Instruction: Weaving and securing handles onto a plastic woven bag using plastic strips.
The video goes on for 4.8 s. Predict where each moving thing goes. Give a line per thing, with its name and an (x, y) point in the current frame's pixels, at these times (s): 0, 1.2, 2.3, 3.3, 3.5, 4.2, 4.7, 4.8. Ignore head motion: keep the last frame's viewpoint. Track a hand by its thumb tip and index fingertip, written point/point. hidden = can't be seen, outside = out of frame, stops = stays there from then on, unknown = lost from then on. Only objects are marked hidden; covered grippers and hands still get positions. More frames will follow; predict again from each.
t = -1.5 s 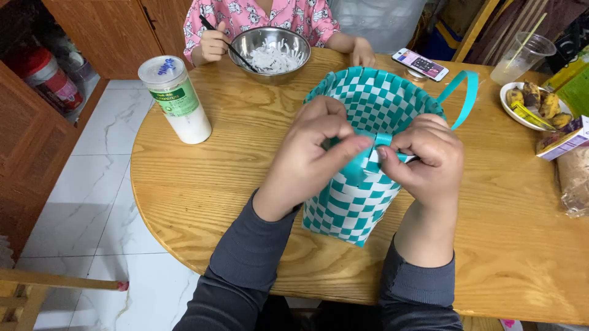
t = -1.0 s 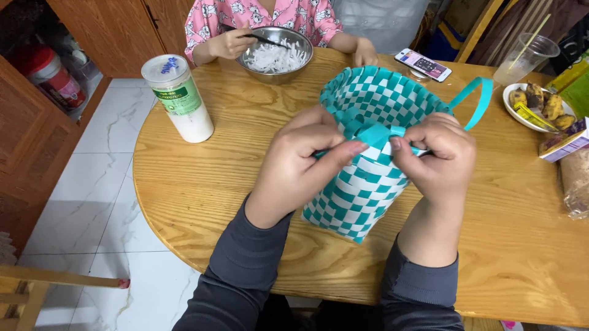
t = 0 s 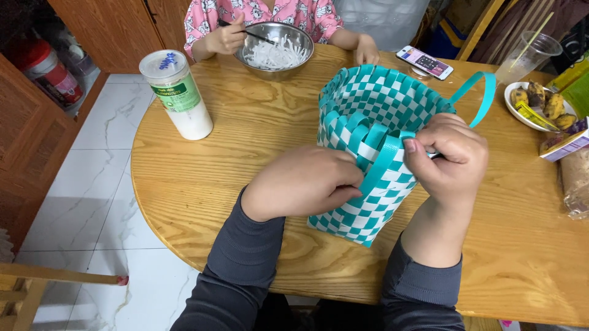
left hand: (358, 192)/(342, 195) (381, 166)/(366, 165) (359, 176)/(349, 178) (383, 169)/(369, 168) (384, 172)/(370, 171) (340, 194)/(325, 195) (352, 183)/(336, 187) (361, 177)/(350, 179)
right hand: (403, 135)/(414, 155) (404, 135)/(413, 157) (410, 133)/(421, 154) (379, 196)/(414, 190) (380, 197)/(391, 192) (388, 188)/(399, 187) (385, 172)/(402, 183) (390, 168)/(399, 177)

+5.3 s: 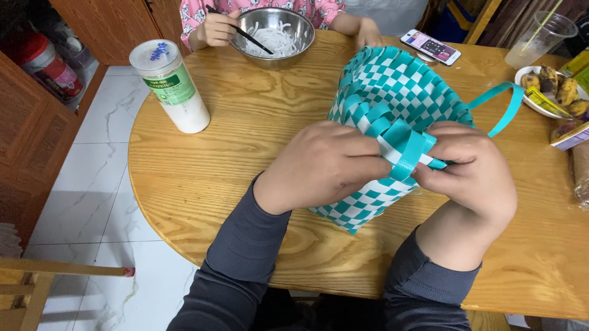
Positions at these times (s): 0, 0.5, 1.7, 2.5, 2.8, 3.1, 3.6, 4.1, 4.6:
left hand: (375, 160)/(379, 171) (378, 167)/(373, 171) (390, 168)/(370, 162) (392, 162)/(372, 161) (396, 158)/(377, 157) (390, 156)/(375, 153) (391, 162)/(388, 148) (387, 159)/(370, 161) (387, 155)/(376, 154)
right hand: (408, 160)/(412, 169) (405, 157)/(416, 167) (400, 156)/(408, 168) (406, 151)/(410, 155) (409, 151)/(427, 165) (400, 150)/(410, 159) (406, 147)/(409, 151) (408, 142)/(411, 156) (413, 141)/(419, 152)

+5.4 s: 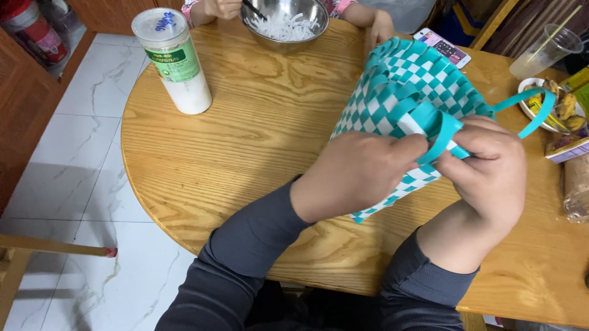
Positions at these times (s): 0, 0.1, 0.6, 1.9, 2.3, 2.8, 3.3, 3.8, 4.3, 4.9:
teal and white woven plastic bag: (405, 127) (409, 123) (414, 128) (433, 127) (426, 122) (436, 128) (412, 145) (407, 140) (413, 140) (402, 109)
left hand: (409, 154)/(400, 160) (405, 153)/(388, 161) (416, 158)/(395, 147) (404, 160)/(387, 135) (397, 151)/(379, 142) (396, 160)/(379, 156) (434, 181)/(465, 141) (408, 195)/(459, 133) (433, 199)/(448, 155) (335, 292)/(385, 262)
right hand: (435, 143)/(442, 157) (432, 139)/(442, 157) (439, 138)/(454, 160) (473, 130)/(485, 153) (462, 126)/(481, 152) (488, 129)/(501, 156) (436, 167)/(445, 175) (425, 165)/(430, 167) (436, 168)/(443, 175) (420, 158)/(416, 161)

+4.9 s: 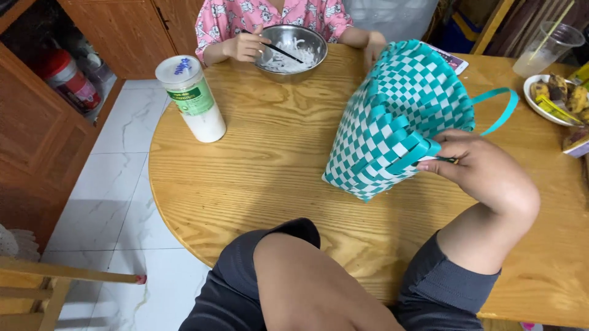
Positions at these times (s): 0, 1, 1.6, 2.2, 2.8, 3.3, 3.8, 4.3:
teal and white woven plastic bag: (398, 121) (363, 115) (348, 141) (354, 136) (352, 133) (386, 146) (391, 150) (356, 148)
left hand: (336, 296)/(375, 262) (358, 211)/(369, 184) (365, 148)/(362, 144) (357, 160)/(359, 154) (377, 157)/(358, 155) (419, 157)/(408, 157) (387, 150)/(380, 138) (376, 194)/(361, 180)
right hand: (421, 166)/(418, 169) (411, 156)/(406, 146) (360, 172)/(407, 157) (369, 181)/(373, 170) (368, 171)/(376, 172) (417, 166)/(442, 181) (372, 167)/(381, 168) (377, 203)/(381, 194)

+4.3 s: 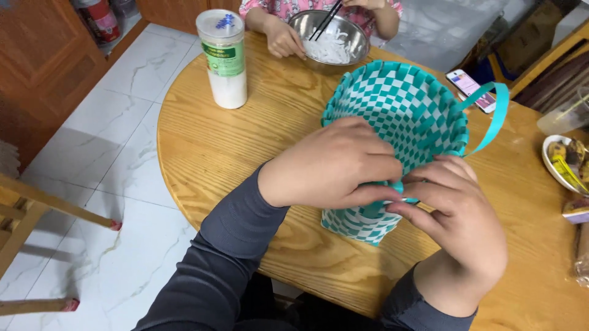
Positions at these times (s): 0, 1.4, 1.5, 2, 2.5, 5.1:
teal and white woven plastic bag: (387, 149) (397, 154) (396, 154) (396, 155) (399, 153) (334, 259)
left hand: (398, 199)/(385, 181) (397, 214)/(394, 184) (391, 207)/(386, 180) (383, 192)/(385, 177) (371, 192)/(387, 175) (364, 199)/(363, 190)
right hand: (389, 209)/(395, 202) (380, 210)/(401, 199) (375, 206)/(396, 195) (508, 191)/(525, 185) (427, 190)/(410, 187) unknown

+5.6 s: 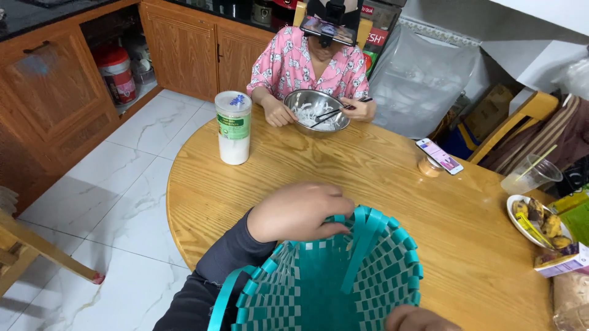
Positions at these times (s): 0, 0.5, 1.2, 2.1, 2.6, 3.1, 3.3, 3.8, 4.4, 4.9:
teal and white woven plastic bag: (327, 278) (326, 280) (339, 297) (337, 291) (340, 286) (336, 289) (334, 288) (341, 283) stops
left hand: (347, 232)/(342, 220) (348, 236)/(345, 219) (338, 247)/(341, 235) (329, 247)/(334, 221) (338, 231)/(341, 214) (333, 224)/(337, 222) (334, 228)/(337, 226) (338, 215)/(333, 217) (348, 218)/(354, 216) (343, 213)/(346, 214)

